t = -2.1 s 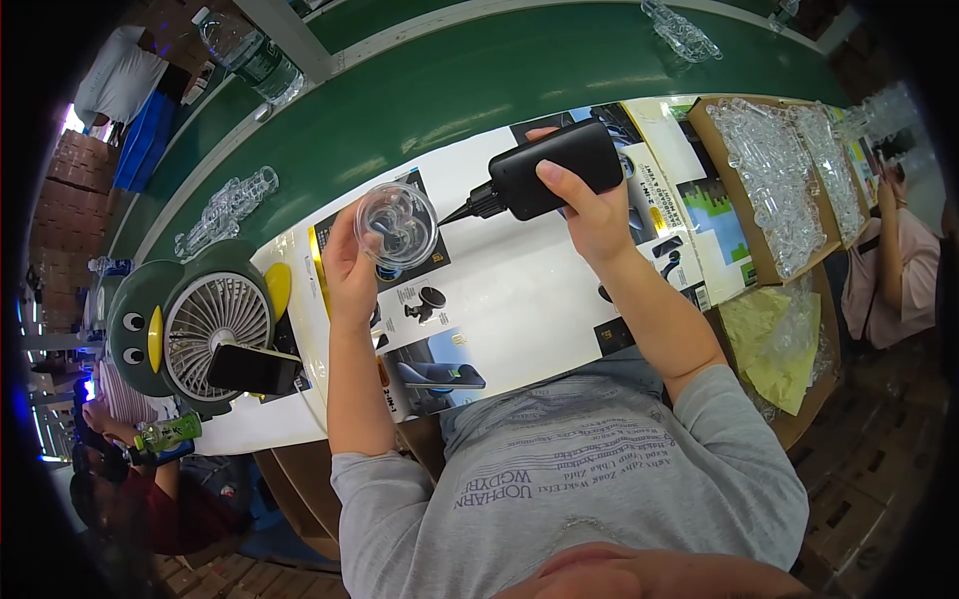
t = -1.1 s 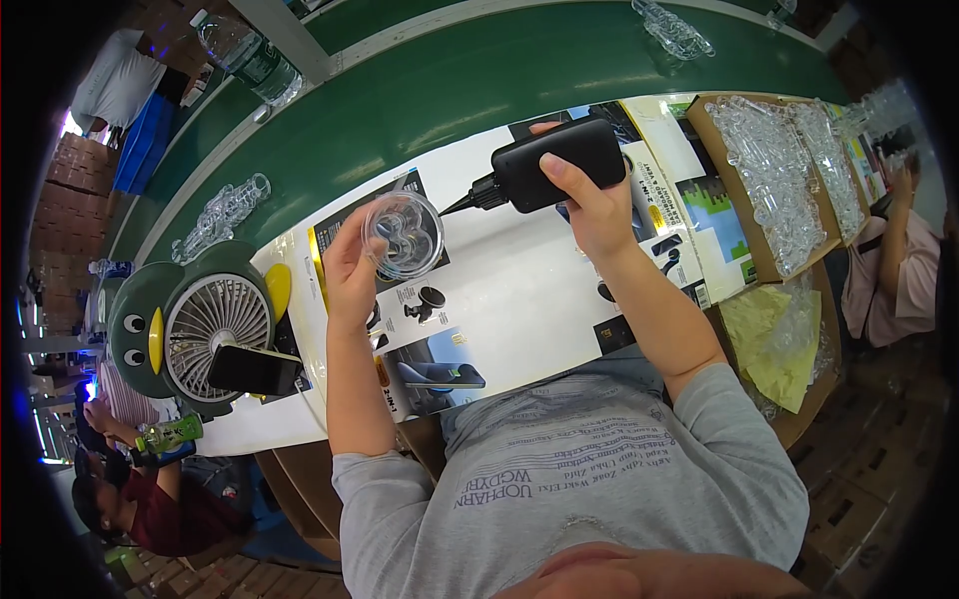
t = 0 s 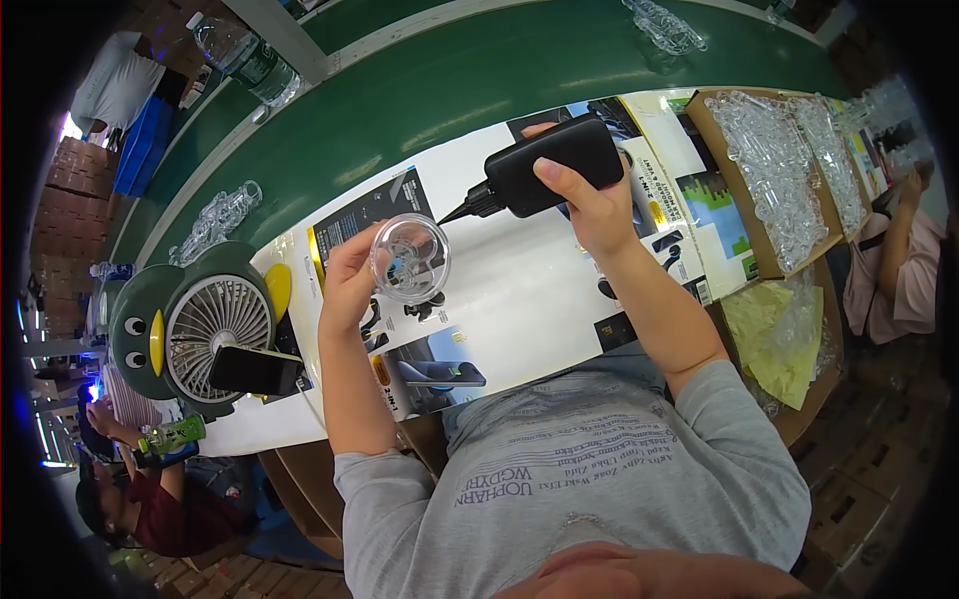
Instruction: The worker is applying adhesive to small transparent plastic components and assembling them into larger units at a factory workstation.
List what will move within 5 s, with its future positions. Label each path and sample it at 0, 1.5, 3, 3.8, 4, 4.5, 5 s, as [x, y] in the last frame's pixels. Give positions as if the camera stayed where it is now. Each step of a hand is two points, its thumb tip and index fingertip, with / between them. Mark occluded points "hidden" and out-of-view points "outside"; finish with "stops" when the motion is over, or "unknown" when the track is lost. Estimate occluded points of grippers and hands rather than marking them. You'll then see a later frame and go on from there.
black glue bottle: [548, 168] [543, 180] [530, 204] [535, 129] [503, 168] stops
small clear flared plastic part: [409, 261] [420, 293] [436, 318] [426, 277] [414, 258] [421, 232] [601, 33]
left hand: [389, 252]/[407, 226] [404, 277]/[430, 261] [429, 296]/[448, 295] [418, 258]/[439, 248] [400, 239]/[419, 222] [400, 238]/[378, 190] [354, 224]/[358, 188]
right hand: [540, 168]/[533, 132] [535, 188]/[526, 144] [525, 218]/[504, 179] [534, 142]/[528, 107] [529, 179]/[473, 155] [453, 269]/[435, 203] [577, 32]/[581, 28]

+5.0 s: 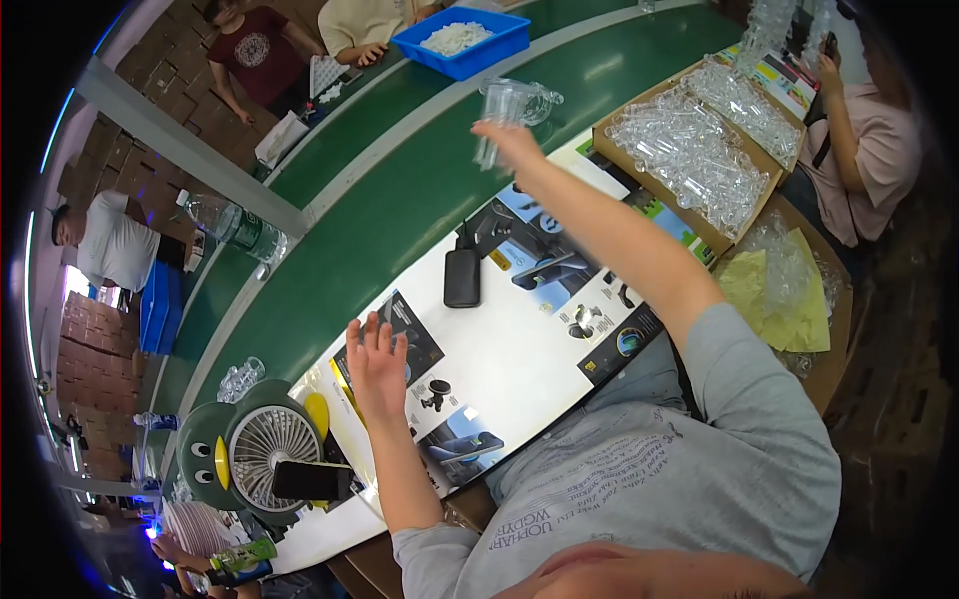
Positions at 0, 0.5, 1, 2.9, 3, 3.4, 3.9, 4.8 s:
small clear flared plastic part: [499, 120] [546, 87] [554, 130] [549, 189] [527, 188] [556, 169] [535, 171] [442, 349]
large clear plastic body with side tubes: [530, 102] [530, 102] [483, 150] [482, 164] [476, 174] [511, 171] [479, 180] [399, 307]
left hand: [360, 346]/[355, 318] [388, 332]/[395, 318] [328, 431]/[289, 437] [392, 330]/[376, 318] [380, 345]/[364, 334] [383, 343]/[370, 328] [386, 340]/[368, 325] [361, 345]/[365, 324]
right hand: [479, 129]/[484, 122] [526, 75]/[518, 80] [543, 123]/[530, 128] [544, 175]/[529, 175] [527, 177]/[511, 178] [535, 170]/[524, 175] [520, 180]/[501, 181] [464, 365]/[435, 328]

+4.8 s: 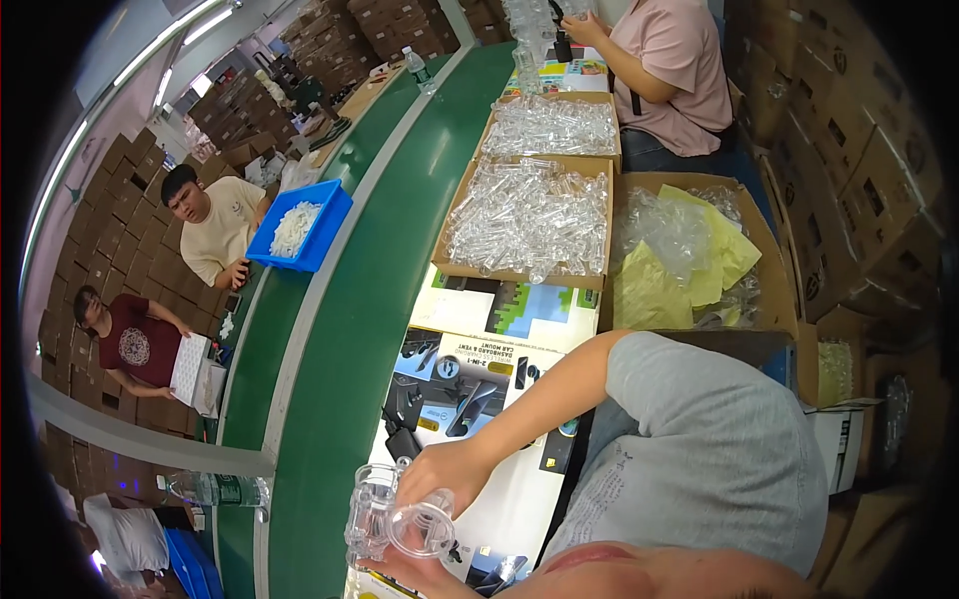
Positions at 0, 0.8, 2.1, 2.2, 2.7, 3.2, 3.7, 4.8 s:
small clear flared plastic part: [424, 524] [408, 489] [405, 474] [406, 475] [413, 485] [417, 483] [415, 478] [436, 509]
large clear plastic body with side tubes: [373, 512] [364, 545] [320, 530] [319, 529] [342, 515] [343, 513] [345, 511] [398, 543]
left hand: [372, 545]/[366, 526] [329, 569]/[328, 538] [275, 549]/[266, 528] [273, 552]/[264, 532] [285, 536]/[274, 510] unknown
right hand: [450, 525]/[409, 513] [436, 504]/[400, 478] [437, 485]/[398, 455] [437, 492]/[400, 461] [447, 501]/[412, 473] [446, 499]/[409, 473] [443, 495]/[404, 464] [464, 520]/[427, 503]

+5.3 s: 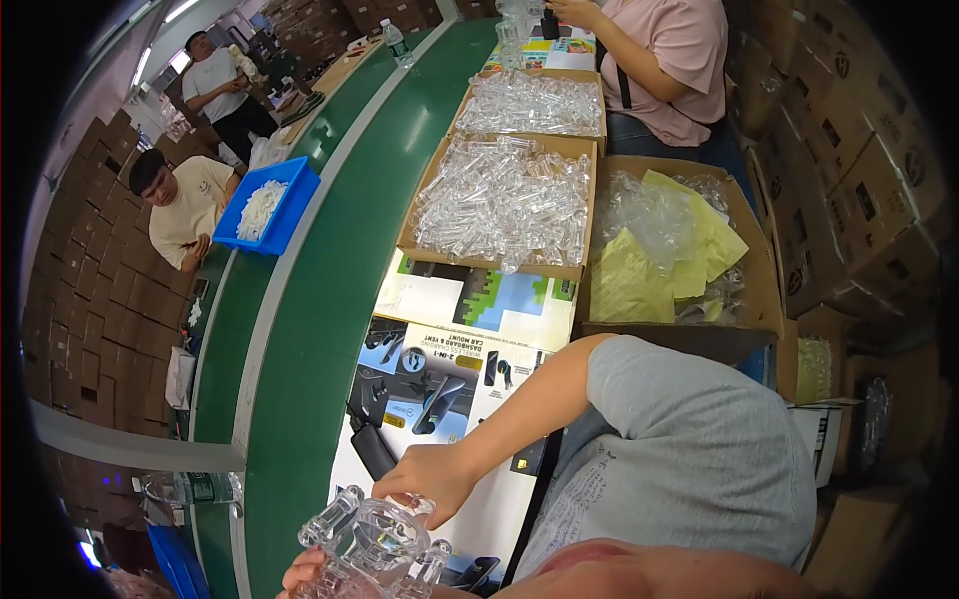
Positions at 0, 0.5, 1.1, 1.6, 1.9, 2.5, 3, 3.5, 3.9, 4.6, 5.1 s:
small clear flared plastic part: [403, 517] [401, 517] [403, 512] [242, 458] [275, 465] [281, 473] stops
large clear plastic body with side tubes: [367, 554] [372, 557] [389, 558] [263, 523] [272, 525] stops
left hand: [285, 580]/[257, 549] [290, 597]/[274, 574] [317, 592]/[259, 569] [257, 475]/[218, 460] [287, 481]/[260, 459] [298, 493]/[265, 463] [340, 514]/[319, 502] [350, 543]/[331, 537] [383, 555]/[366, 549] [508, 588]/[499, 594] [535, 598]/outside
right hand: [431, 523]/[389, 503] [423, 519]/[385, 501] [415, 524]/[376, 503] [373, 458]/[342, 453] [374, 450]/[347, 450] [374, 454]/[348, 456] [375, 458]/[351, 459] [377, 456]/[352, 457] [386, 441]/[362, 442] [387, 438]/[366, 437] [391, 441]/[372, 440]

